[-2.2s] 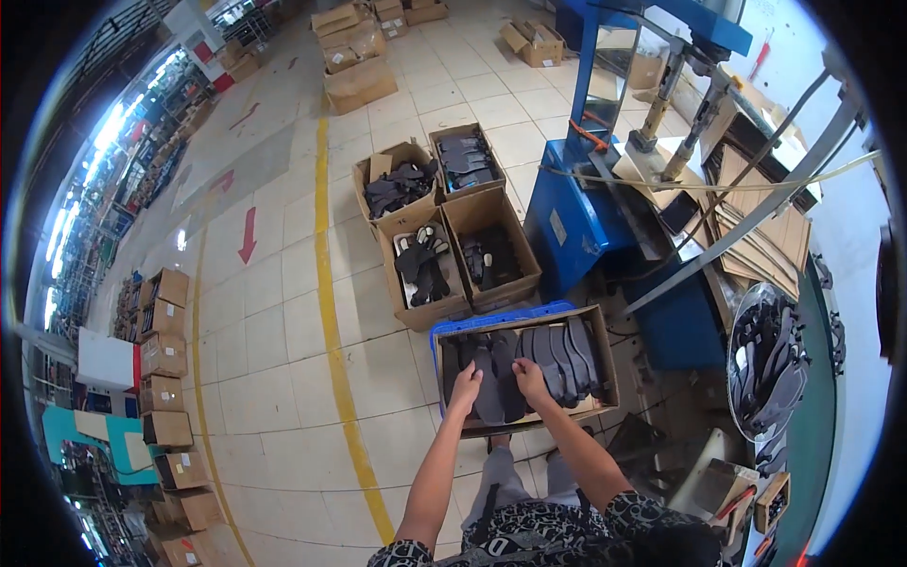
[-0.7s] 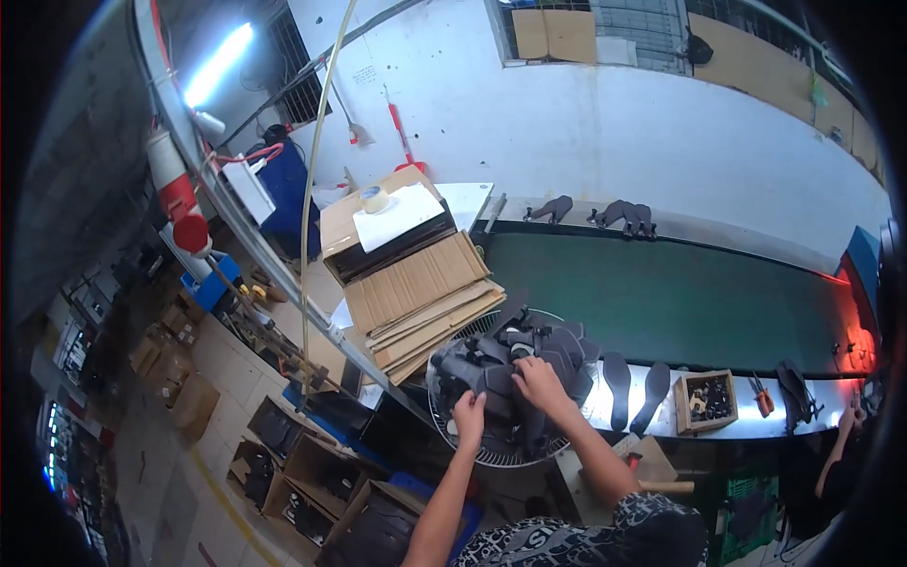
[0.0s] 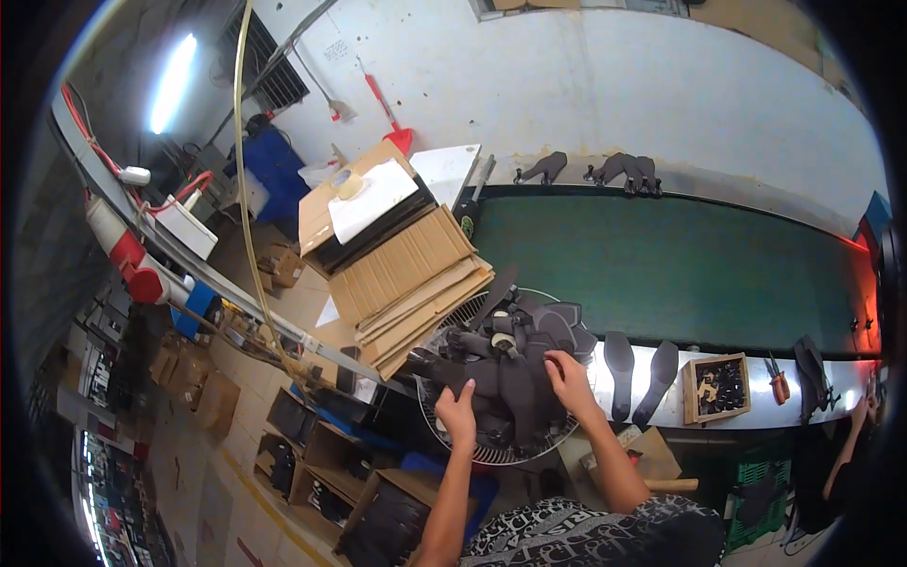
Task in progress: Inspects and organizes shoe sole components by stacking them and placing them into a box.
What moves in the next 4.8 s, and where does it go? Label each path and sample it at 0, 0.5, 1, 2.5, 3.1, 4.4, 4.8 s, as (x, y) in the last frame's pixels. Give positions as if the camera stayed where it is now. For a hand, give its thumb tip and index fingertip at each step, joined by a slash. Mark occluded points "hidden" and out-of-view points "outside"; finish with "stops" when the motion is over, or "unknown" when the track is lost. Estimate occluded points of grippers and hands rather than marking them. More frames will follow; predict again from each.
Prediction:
dark gray shoe sole: (461, 374) (348, 372) (377, 337) (374, 458) (361, 531) hidden hidden
dark gray shoe sole: hidden hidden hidden (426, 429) (365, 530) hidden hidden
left hand: (471, 382)/(466, 382) (363, 372)/(360, 368) (390, 343)/(389, 342) (376, 454)/(377, 442) (339, 526)/(369, 513) (451, 566)/(457, 565) (463, 534)/(465, 534)
right hand: (551, 361)/(550, 356) (528, 376)/(534, 353) (439, 406)/(425, 390) (456, 417)/(448, 408) (350, 518)/(355, 511) (536, 489)/(542, 487) (518, 457)/(520, 443)

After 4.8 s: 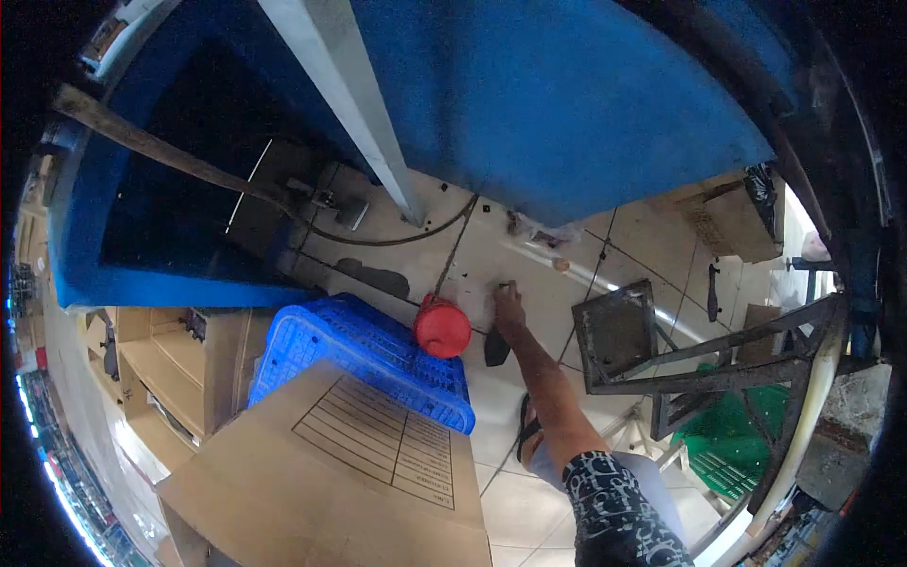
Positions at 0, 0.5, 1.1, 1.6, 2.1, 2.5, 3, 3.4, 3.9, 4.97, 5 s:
dark gray shoe sole: hidden outside hidden hidden hidden outside outside (324, 556) hidden hidden hidden
dark gray shoe sole: (500, 329) (641, 510) hidden hidden hidden hidden hidden hidden hidden hidden hidden
left hand: (436, 518)/(430, 502) outside unknown
right hand: (497, 313)/(503, 286) (661, 478)/(671, 423) unknown

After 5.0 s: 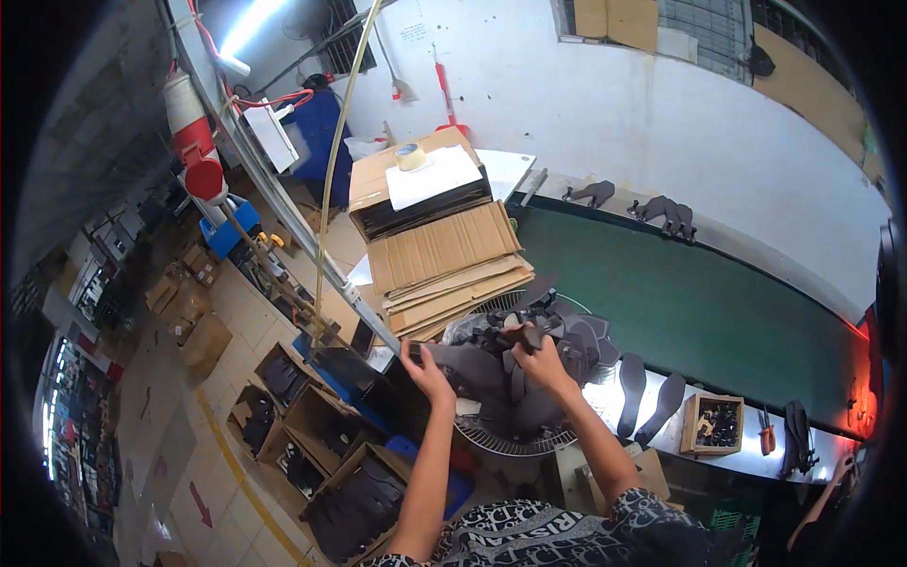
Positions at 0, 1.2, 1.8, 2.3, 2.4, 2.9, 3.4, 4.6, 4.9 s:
dark sole with white heel: (463, 369) (476, 416) (492, 393) stops
dark gray shoe sole: (524, 354) hidden (533, 382) (542, 404) (542, 414) (489, 422) (492, 382) (574, 368) (538, 351)
dark gray shoe sole: (631, 393) (631, 393) (631, 393) (631, 393) (631, 393) (631, 393) (631, 393) (622, 393) (641, 370)
left hand: (425, 349)/(411, 341) (448, 415)/(473, 405) (525, 419)/(508, 410) (491, 414)/(493, 412) (480, 417)/(485, 413) (449, 451)/(476, 407) (480, 372)/(484, 359) (575, 375)/(571, 357) (538, 360)/(530, 345)
right hand: (511, 356)/(515, 345) (493, 439)/(499, 405) (517, 353)/(531, 340) (580, 379)/(573, 383) (575, 397)/(568, 396) (519, 422)/(510, 428) (606, 428)/(603, 435) (611, 406)/(634, 403) (636, 382)/(631, 387)

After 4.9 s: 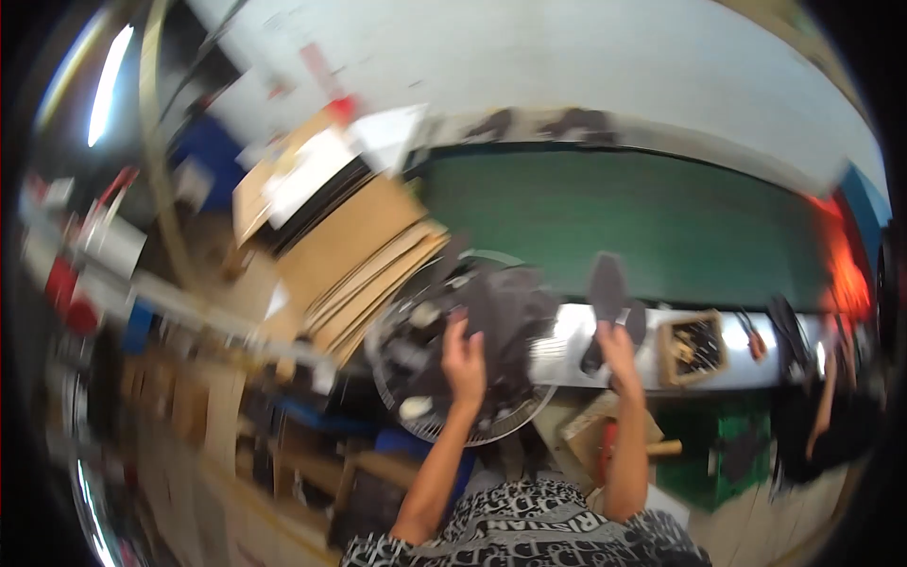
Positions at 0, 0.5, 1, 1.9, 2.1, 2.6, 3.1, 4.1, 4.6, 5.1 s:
dark gray shoe sole: (479, 323) (394, 434) (364, 535) (375, 517) (374, 513) (375, 517) hidden hidden hidden hidden
dark gray shoe sole: (605, 309) (421, 418) (379, 519) (385, 504) (387, 492) (385, 504) hidden hidden hidden hidden
dark gray shoe sole: hidden hidden (448, 523) (448, 523) (448, 523) (448, 523) (448, 523) (499, 524) (465, 523) (447, 492)
left hand: (482, 334)/(468, 319) (391, 443)/(385, 429) (379, 533)/(339, 520) (371, 518)/(375, 513) (364, 513)/(368, 509) (375, 508)/(377, 512) (389, 534)/(384, 531) (473, 554)/(470, 548) (475, 503)/(492, 498) (467, 484)/(477, 473)
right hand: (601, 326)/(598, 330) (433, 444)/(432, 427) (399, 524)/(388, 516) (379, 497)/(391, 495) (383, 481)/(393, 480) (379, 486)/(391, 484) (386, 476)/(384, 472) (497, 526)/(493, 538) (531, 503)/(533, 492) (630, 330)/(633, 333)

